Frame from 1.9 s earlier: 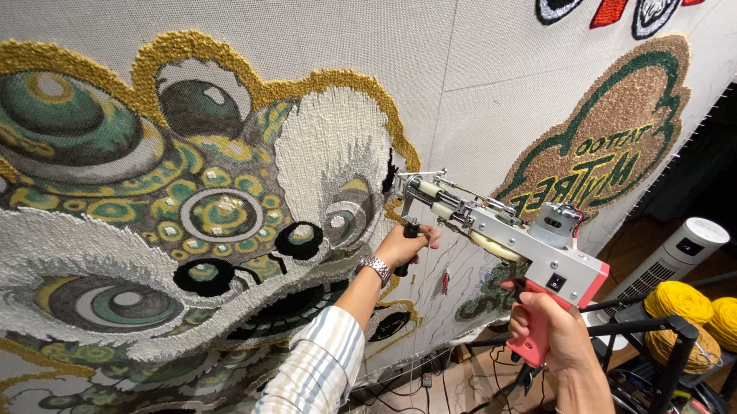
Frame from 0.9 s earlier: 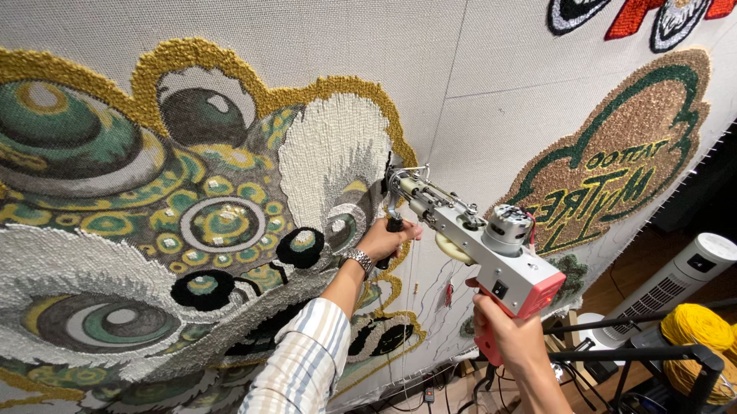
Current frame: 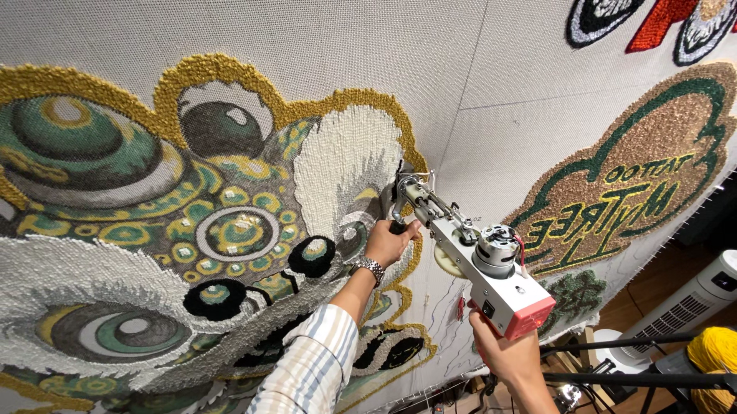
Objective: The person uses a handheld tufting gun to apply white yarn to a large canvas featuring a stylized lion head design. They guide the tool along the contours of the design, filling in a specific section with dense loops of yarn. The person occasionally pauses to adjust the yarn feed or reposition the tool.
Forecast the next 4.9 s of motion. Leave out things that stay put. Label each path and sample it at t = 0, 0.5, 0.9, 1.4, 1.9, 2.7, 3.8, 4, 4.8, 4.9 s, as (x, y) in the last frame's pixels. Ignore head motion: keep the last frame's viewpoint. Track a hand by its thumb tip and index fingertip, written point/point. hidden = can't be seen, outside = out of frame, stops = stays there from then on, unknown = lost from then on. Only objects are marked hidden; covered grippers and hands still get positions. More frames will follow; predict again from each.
silver tufting gun with pink handle: (469, 258) (473, 256) (479, 253) (475, 252) (480, 248) (486, 247) (566, 291) (552, 288) stops
left hand: (420, 223)/(415, 240) (420, 221)/(414, 238) (419, 217)/(411, 235) (419, 213)/(408, 233) (420, 210)/(411, 229) (424, 208)/(412, 226) (471, 260)/(471, 261) (466, 266)/(464, 269) stops
right hand: (473, 313)/(475, 315) (474, 312)/(474, 316) (473, 310)/(467, 306) (472, 306)/(474, 313) (476, 303)/(476, 309) (479, 305)/(478, 308) (576, 367)/(548, 340) (567, 365)/(541, 340) (568, 358)/(540, 334) (568, 356)/(542, 335)

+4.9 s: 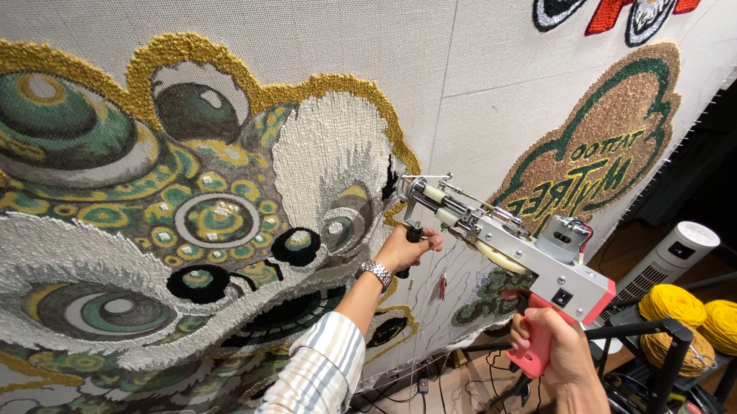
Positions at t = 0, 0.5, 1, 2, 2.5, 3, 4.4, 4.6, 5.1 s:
silver tufting gun with pink handle: (518, 248) (511, 243) (484, 230) (447, 230) (451, 224) (454, 222) (519, 252) (516, 251) (510, 243)
left hand: (440, 238)/(435, 243) (435, 233)/(433, 237) (420, 220)/(419, 225) (396, 202)/(392, 214) (397, 194)/(390, 209) (397, 193)/(391, 203) (445, 242)/(442, 246) (442, 246)/(435, 249) (436, 244)/(430, 247)
right hand: (530, 311)/(509, 296) (525, 305)/(516, 302) (488, 286)/(488, 285) (443, 281)/(438, 279) (444, 273)/(444, 278) (444, 274)/(440, 273) (535, 317)/(533, 318) (530, 315)/(518, 308) (524, 304)/(520, 302)

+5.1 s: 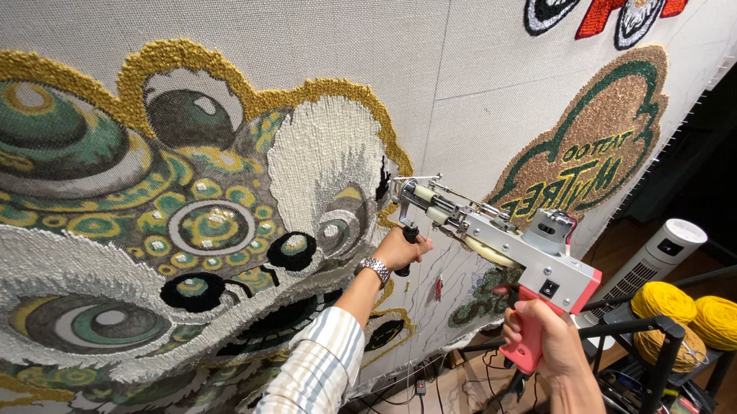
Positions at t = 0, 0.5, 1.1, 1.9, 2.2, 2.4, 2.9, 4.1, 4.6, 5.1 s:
silver tufting gun with pink handle: (507, 243) (481, 228) (444, 227) (447, 225) (452, 219) (452, 217) (454, 216) (524, 238) (530, 252) (516, 245)
left hand: (433, 244)/(427, 248) (425, 220)/(419, 223) (396, 207)/(391, 213) (394, 199)/(387, 215) (396, 195)/(391, 207) (398, 193)/(391, 210) (397, 190)/(389, 205) (442, 220)/(447, 225) (447, 235)/(449, 239) (433, 247)/(436, 250)
right hand: (522, 303)/(518, 302) (489, 286)/(481, 278) (451, 281)/(451, 284) (449, 276)/(448, 278) (454, 273)/(449, 273) (453, 272)/(447, 269) (454, 269)/(452, 271) (542, 301)/(521, 282) (551, 318)/(546, 309) (536, 308)/(519, 303)

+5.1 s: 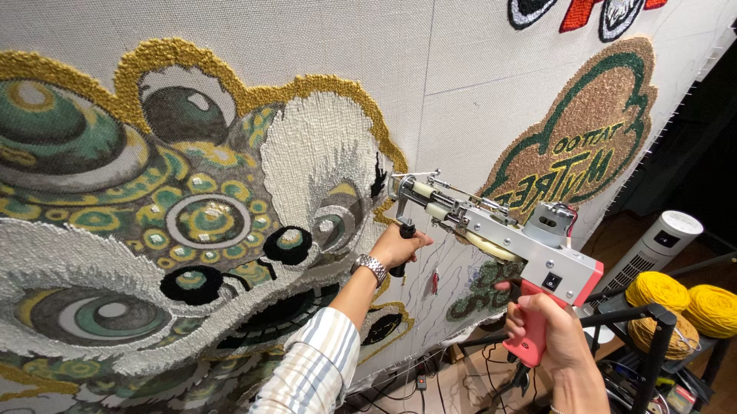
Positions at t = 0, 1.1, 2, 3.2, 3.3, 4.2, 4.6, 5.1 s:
silver tufting gun with pink handle: (507, 237) (448, 224) (444, 223) (527, 241) (531, 246) (533, 254) (525, 255) (521, 256)
left hand: (427, 241)/(429, 244) (403, 210)/(399, 215) (391, 197)/(387, 209) (454, 227)/(448, 226) (457, 229)/(452, 230) (386, 172)/(380, 167) (385, 177)/(380, 181) (386, 173)/(382, 175)
right hand: (525, 298)/(510, 294) (451, 278)/(450, 276) (439, 274)/(437, 276) (539, 306)/(517, 288) (542, 313)/(519, 293) (543, 321)/(534, 315) (538, 322)/(525, 311) (534, 325)/(512, 305)

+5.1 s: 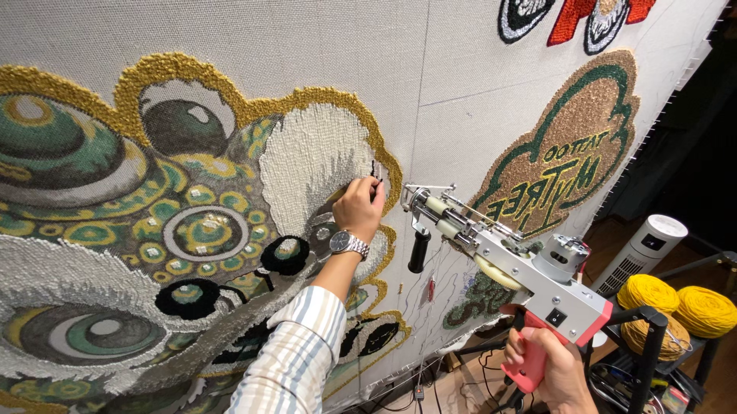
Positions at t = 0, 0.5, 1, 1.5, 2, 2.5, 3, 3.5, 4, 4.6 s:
silver tufting gun with pink handle: (514, 263) (507, 268) (497, 276) (495, 269) (486, 262) (481, 258) (464, 251) (463, 253) (452, 251) (425, 248)
left hand: (380, 184)/(376, 186) (397, 235)/(391, 241) (428, 266)/(428, 270) (421, 268)/(420, 273) (409, 265)/(413, 268) (407, 264)/(408, 268) (398, 252)/(402, 255) (398, 261)/(397, 266) (394, 248)/(395, 252) (375, 229)/(373, 239)
right hand: (528, 331)/(506, 312) (523, 335)/(502, 317) (519, 341)/(503, 330) (512, 331)/(502, 321) (501, 323)/(477, 310) (495, 318)/(472, 306) (474, 308)/(456, 299) (473, 307)/(455, 298) (459, 308)/(454, 300) (429, 297)/(430, 299)

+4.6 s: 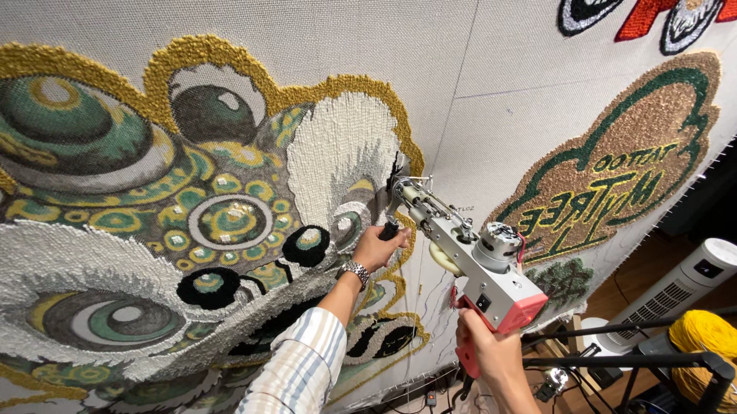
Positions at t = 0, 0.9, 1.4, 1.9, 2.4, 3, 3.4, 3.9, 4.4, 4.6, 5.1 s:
silver tufting gun with pink handle: (463, 258) (469, 255) (526, 265) (550, 283) (536, 272) (516, 256) (489, 244) (487, 245) (479, 246) stops
left hand: (409, 232)/(405, 242) (411, 225)/(406, 239) (454, 249)/(453, 256) (467, 261)/(465, 263) (453, 263)/(452, 266) (443, 251)/(441, 257) (430, 234)/(428, 236) (427, 235)/(425, 238) (419, 226)/(416, 230) stops
right hand: (465, 312)/(466, 315) (466, 310)/(459, 303) (538, 335)/(523, 315) (567, 356)/(546, 334) (554, 343)/(537, 329) (531, 322)/(509, 305) (496, 302)/(488, 292) (493, 302)/(481, 294) (481, 301)/(475, 300) stops

